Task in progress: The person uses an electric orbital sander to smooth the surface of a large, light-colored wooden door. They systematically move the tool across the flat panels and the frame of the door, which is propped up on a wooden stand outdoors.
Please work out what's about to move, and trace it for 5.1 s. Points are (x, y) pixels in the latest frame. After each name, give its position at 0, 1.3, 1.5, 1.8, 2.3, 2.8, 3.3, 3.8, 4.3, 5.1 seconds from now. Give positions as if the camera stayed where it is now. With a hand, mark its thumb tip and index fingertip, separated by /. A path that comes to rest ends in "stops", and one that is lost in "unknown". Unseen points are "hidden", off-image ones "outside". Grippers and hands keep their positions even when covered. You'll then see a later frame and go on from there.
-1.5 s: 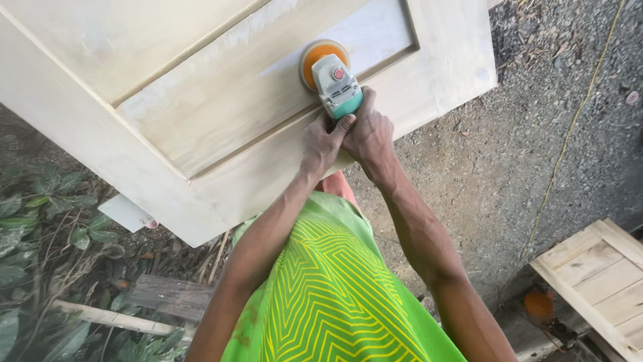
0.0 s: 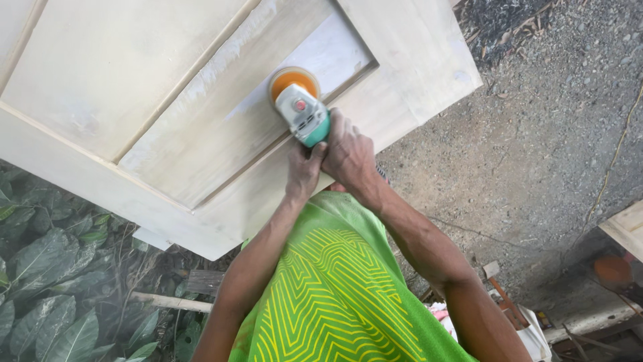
teal and grey electric sander with orange disc and black cord: (303, 115) (348, 89) (300, 111) (260, 151) (328, 96) (308, 112) (338, 84) (239, 147) (335, 47) (314, 36)
left hand: (323, 144)/(320, 131) (355, 127)/(352, 120) (316, 144)/(317, 135) (282, 174)/(282, 157) (350, 124)/(350, 116) (331, 141)/(333, 129) (355, 119)/(350, 110) (262, 165)/(269, 150) (355, 82)/(351, 84) (337, 72)/(337, 80)
right hand: (316, 141)/(333, 119) (347, 119)/(371, 98) (312, 136)/(329, 116) (287, 171)/(294, 141) (340, 120)/(361, 99) (323, 136)/(341, 113) (336, 114)/(363, 88) (266, 166)/(268, 129) (336, 83)/(364, 53) (312, 72)/(341, 41)

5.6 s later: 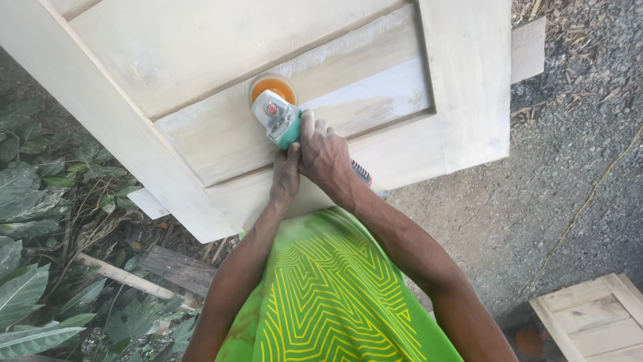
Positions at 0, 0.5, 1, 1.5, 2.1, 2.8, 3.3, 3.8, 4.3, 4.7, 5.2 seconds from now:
teal and grey electric sander with orange disc and black cord: (277, 119) (392, 67) (278, 115) (304, 96) (398, 59) (401, 95) (356, 109) (409, 82) (409, 124) (296, 150) (374, 134)
left hand: (295, 142)/(305, 133) (402, 103)/(393, 107) (295, 141)/(306, 140) (320, 125)/(328, 121) (407, 97)/(397, 105) (407, 129)/(394, 132) (370, 141)/(369, 138) (421, 117)/(410, 114) (414, 158)/(403, 151) (310, 177)/(316, 161) (386, 165)/(379, 161)
right hand: (298, 146)/(313, 113) (379, 97)/(417, 80) (289, 143)/(308, 112) (308, 127)/(333, 96) (380, 89)/(419, 73) (393, 116)/(422, 108) (364, 134)/(389, 115) (401, 111)/(436, 95) (401, 146)/(433, 135) (310, 175)/(327, 151) (377, 158)/(400, 143)

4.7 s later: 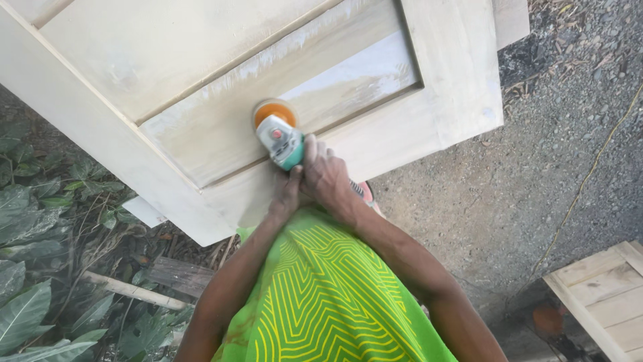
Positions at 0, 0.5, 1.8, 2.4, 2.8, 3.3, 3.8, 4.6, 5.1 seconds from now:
teal and grey electric sander with orange disc and black cord: (280, 141) (359, 116) (402, 97) (368, 111) (376, 109) (256, 157) (323, 81) (170, 101) (201, 61)
left hand: (298, 166)/(304, 151) (374, 146)/(368, 144) (413, 130)/(403, 123) (382, 140)/(376, 140) (386, 141)/(380, 139) (275, 176)/(286, 162) (334, 124)/(339, 107) (182, 127)/(211, 116) (100, 148)/(64, 148)
right hand: (299, 165)/(312, 138) (363, 139)/(385, 120) (401, 122)/(428, 106) (375, 135)/(395, 120) (373, 136)/(399, 122) (282, 178)/(288, 147) (315, 115)/(348, 86) (194, 124)/(195, 91) (214, 95)/(218, 62)

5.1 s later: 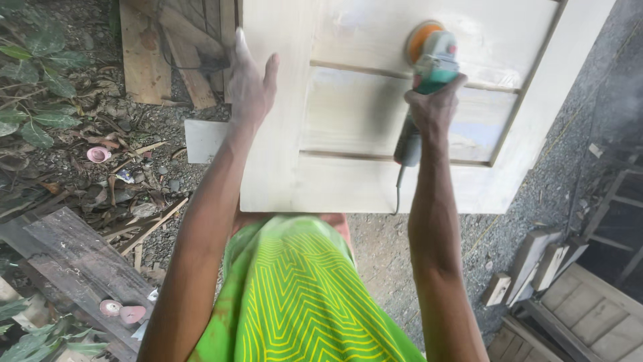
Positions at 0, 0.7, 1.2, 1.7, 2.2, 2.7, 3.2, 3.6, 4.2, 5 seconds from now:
teal and grey electric sander with orange disc and black cord: (434, 66) (445, 100) (440, 235) outside (563, 335) (459, 81) (417, 65) (491, 67) (418, 66) (522, 66)
left hand: (276, 56)/(232, 29) (275, 29)/(235, 2) (266, 286)/(264, 270) (132, 233)/(134, 224) (176, 181)/(165, 180) (327, 188)/(312, 186) (422, 100)/(410, 109) (495, 89)/(470, 100) (434, 83)/(424, 85) (540, 77)/(504, 92)
right hand: (412, 92)/(448, 77) (421, 108)/(446, 89) (455, 234)/(447, 213) outside outside/(619, 311) (440, 103)/(478, 78) (405, 97)/(443, 57) (468, 83)/(503, 72) (418, 93)/(442, 68) (492, 82)/(534, 73)

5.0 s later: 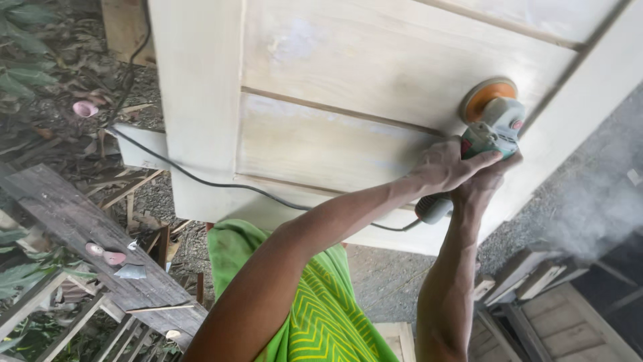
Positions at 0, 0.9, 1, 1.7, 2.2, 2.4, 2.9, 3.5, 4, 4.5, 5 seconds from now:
teal and grey electric sander with orange disc and black cord: (489, 133) (332, 78) (301, 76) (484, 104) (481, 100) (384, 67) (376, 62) (345, 33) (477, 74) (485, 79) (411, 79)
left hand: (498, 157)/(471, 151) (329, 107)/(337, 99) (303, 105)/(318, 93) (491, 129)/(462, 131) (485, 123)/(457, 130) (384, 96)/(387, 94) (376, 93)/(372, 93) (347, 59)/(357, 52) (479, 102)/(450, 103) (482, 109)/(460, 114) (414, 107)/(413, 95)
right hand: (453, 143)/(500, 145) (314, 108)/(356, 80) (303, 101)/(334, 72) (454, 124)/(510, 112) (446, 117)/(502, 114) (359, 93)/(406, 76) (352, 90)/(399, 72) (337, 63)/(378, 38) (447, 94)/(501, 87) (450, 99)/(495, 102) (400, 106)/(444, 89)

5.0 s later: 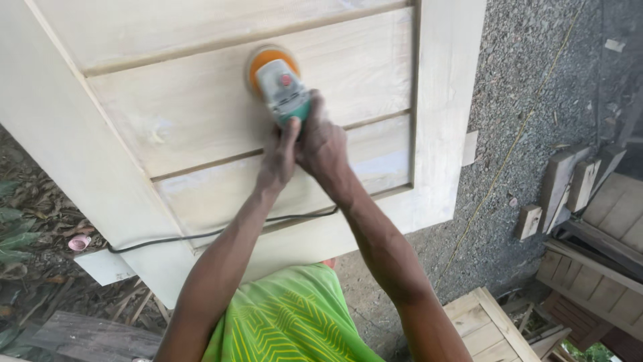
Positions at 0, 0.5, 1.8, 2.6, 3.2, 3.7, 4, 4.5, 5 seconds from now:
teal and grey electric sander with orange disc and black cord: (283, 94) (402, 36) (406, 46) (342, 128) (402, 116) (407, 62) (384, 93) (400, 94) (403, 84)
left hand: (293, 118)/(300, 102) (408, 59)/(388, 75) (410, 69)/(390, 78) (349, 153)/(343, 144) (407, 140)/(390, 133) (409, 84)/(393, 84) (391, 115)/(380, 109) (400, 116)/(388, 110) (401, 106)/(390, 104)
right hand: (287, 121)/(317, 87) (379, 61)/(421, 48) (386, 70)/(427, 63) (340, 153)/(372, 134) (391, 137)/(422, 129) (397, 84)/(425, 80) (376, 119)/(404, 106) (389, 114)/(420, 106) (391, 105)/(426, 96)

